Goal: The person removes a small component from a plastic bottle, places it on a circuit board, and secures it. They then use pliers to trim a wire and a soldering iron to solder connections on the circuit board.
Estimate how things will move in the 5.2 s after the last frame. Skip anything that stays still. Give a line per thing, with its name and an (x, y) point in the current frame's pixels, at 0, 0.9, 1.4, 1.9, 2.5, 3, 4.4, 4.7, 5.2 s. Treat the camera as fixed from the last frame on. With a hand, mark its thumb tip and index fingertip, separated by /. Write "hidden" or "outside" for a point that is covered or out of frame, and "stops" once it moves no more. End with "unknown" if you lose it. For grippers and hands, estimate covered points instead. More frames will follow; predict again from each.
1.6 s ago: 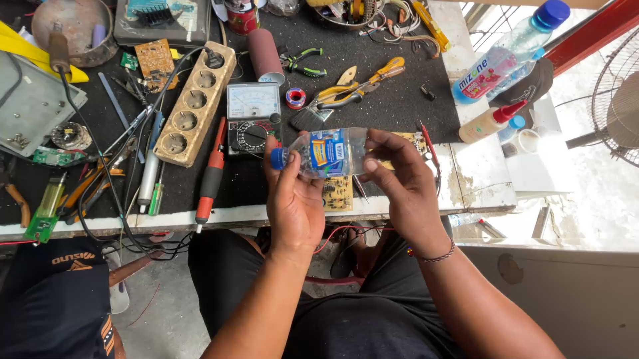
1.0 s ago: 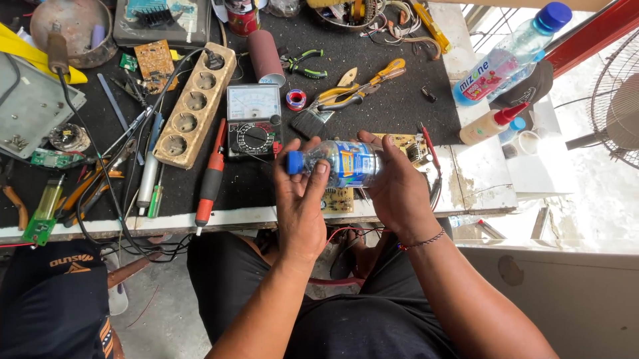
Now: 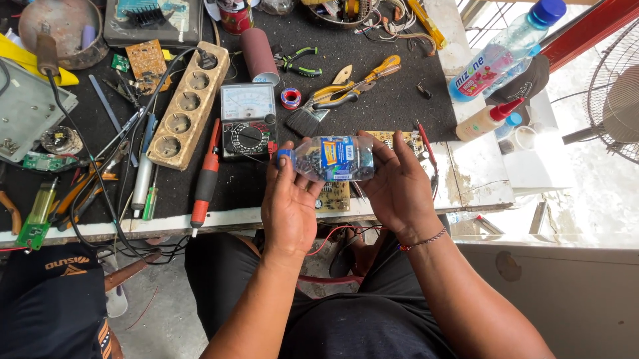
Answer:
small clear plastic bottle with blue cap and label: (329, 159) (308, 168) (316, 181) (320, 181) (305, 185) (300, 187) (298, 196) stops
small dark capacitor: hidden hidden hidden hidden (391, 179) (392, 172) (387, 169) (386, 169) (391, 149)
left hand: (283, 159)/(288, 144) (258, 161)/(277, 144) (270, 163)/(289, 151) (279, 167)/(297, 160) (266, 171)/(284, 168) (265, 172)/(284, 166) (264, 178)/(285, 165) stops
right hand: (400, 134)/(359, 134) (370, 178)/(365, 166) (356, 202)/(345, 191) (356, 202)/(353, 194) (402, 183)/(388, 172) (401, 175)/(384, 166) (397, 175)/(380, 163) (396, 175)/(379, 163) (400, 152)/(388, 143)

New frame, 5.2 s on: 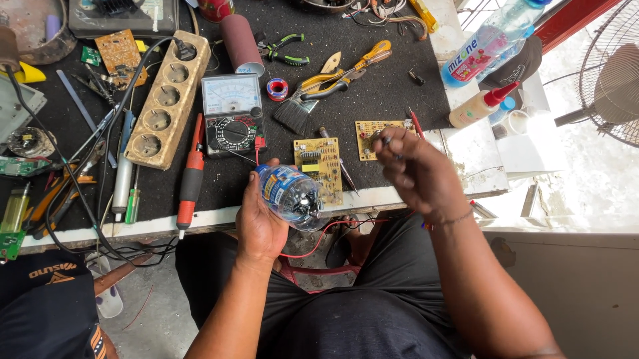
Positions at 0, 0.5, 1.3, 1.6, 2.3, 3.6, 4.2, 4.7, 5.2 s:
small dark capacitor: (384, 141) (364, 137) (340, 132) stops
small dark capacitor: hidden hidden hidden hidden hidden (369, 165) (389, 149) (393, 147) (375, 123)
right hand: (393, 143)/(381, 134) (343, 134)/(345, 130) (328, 214)/(320, 203) (324, 215)/(321, 210) (331, 221)/(319, 220) (380, 169)/(366, 164) (394, 152)/(378, 151) (397, 148)/(381, 148) (381, 123)/(374, 119)

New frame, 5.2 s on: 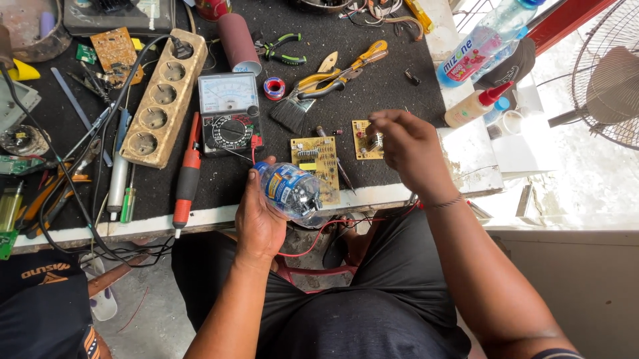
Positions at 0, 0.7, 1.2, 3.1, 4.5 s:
small clear plastic bottle with blue cap and label: (290, 189) (284, 176) (278, 162) hidden hidden
yellow circuit board with two heat sinks: (316, 170) (316, 170) (316, 170) (316, 170) (301, 157)
small dark capacitor: (371, 122) hidden hidden (338, 137) (338, 137)
left hand: (249, 174)/(268, 160) (250, 171)/(268, 163) (250, 165)/(271, 153) (284, 178)/(283, 170) (295, 181)/(288, 173)
right hand: (378, 122)/(371, 118) (327, 154)/(322, 153) (289, 151)/(272, 137) (306, 27)/(310, 20) (349, 174)/(345, 166)

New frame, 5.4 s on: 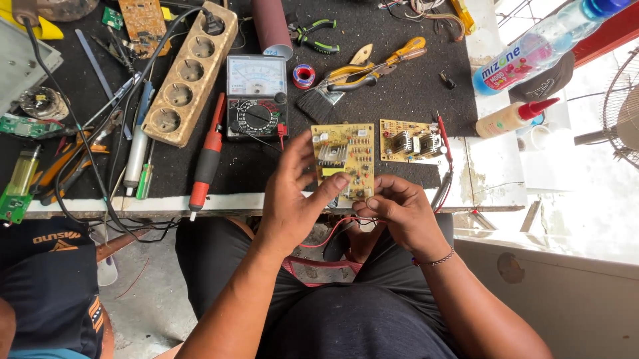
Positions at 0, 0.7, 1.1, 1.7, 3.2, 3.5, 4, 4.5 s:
yellow circuit board with two heat sinks: (343, 165) (342, 195) (352, 207) (364, 221) (372, 236) stops
small dark capacitor: hidden (409, 183) (410, 190) (392, 205) hidden hidden hidden hidden
left hand: (348, 176)/(309, 132) (364, 213)/(325, 162) (380, 226)/(344, 168) (395, 240)/(367, 193) (409, 255)/(378, 205) stops
right hand: (367, 203)/(367, 189) (409, 191)/(415, 178) (418, 195)/(413, 183) (397, 216)/(397, 203) (398, 224)/(393, 208) stops

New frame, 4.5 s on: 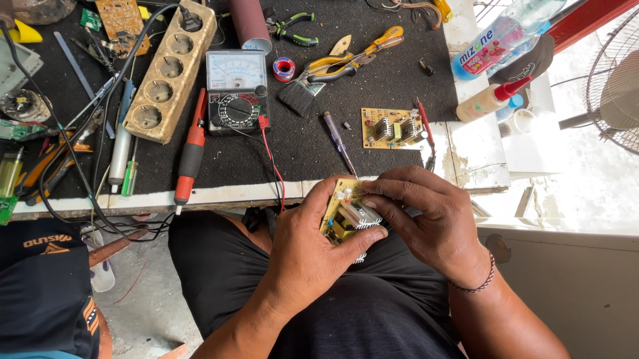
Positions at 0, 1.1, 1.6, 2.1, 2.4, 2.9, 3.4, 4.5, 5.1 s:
yellow circuit board with two heat sinks: (349, 215) (355, 215) (355, 215) (355, 215) (355, 215) (353, 216) (353, 221) (347, 239) (353, 223)
left hand: (383, 231)/(351, 183) (387, 232)/(355, 179) (387, 231)/(356, 180) (387, 231)/(355, 179) (387, 231)/(353, 179) (383, 232)/(351, 180) (386, 238)/(353, 189) (377, 253)/(355, 208) (369, 230)/(370, 193)
right hand: (371, 202)/(367, 188) (374, 201)/(373, 193) (374, 199)/(374, 193) (371, 200)/(373, 191) (372, 202)/(371, 193) (374, 206)/(363, 193) (378, 212)/(363, 195) (367, 225)/(365, 214) (392, 213)/(397, 205)

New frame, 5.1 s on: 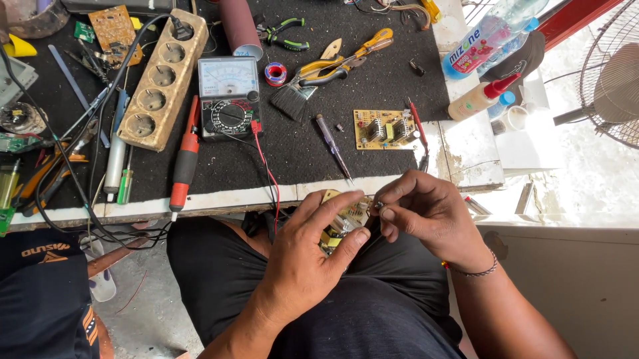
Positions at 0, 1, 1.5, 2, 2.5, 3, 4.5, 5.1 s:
yellow circuit board with two heat sinks: (344, 223) (332, 217) (332, 215) (332, 214) (333, 214) (333, 214) (347, 232) (349, 235)
small dark capacitor: (377, 206) (368, 225) (370, 221) (367, 220) (367, 221) (367, 222) hidden hidden
left hand: (361, 230)/(361, 194) (358, 226)/(362, 215) (357, 222)/(360, 213) (355, 220)/(360, 211) (354, 218)/(360, 212) (352, 219)/(360, 214) (387, 254)/(353, 196) (386, 255)/(353, 196)
right hand: (384, 213)/(389, 205) (380, 230)/(374, 222) (380, 239)/(377, 220) (376, 236)/(377, 221) (370, 236)/(377, 225) (373, 236)/(377, 223) (366, 226)/(364, 215) (364, 229)/(363, 218)

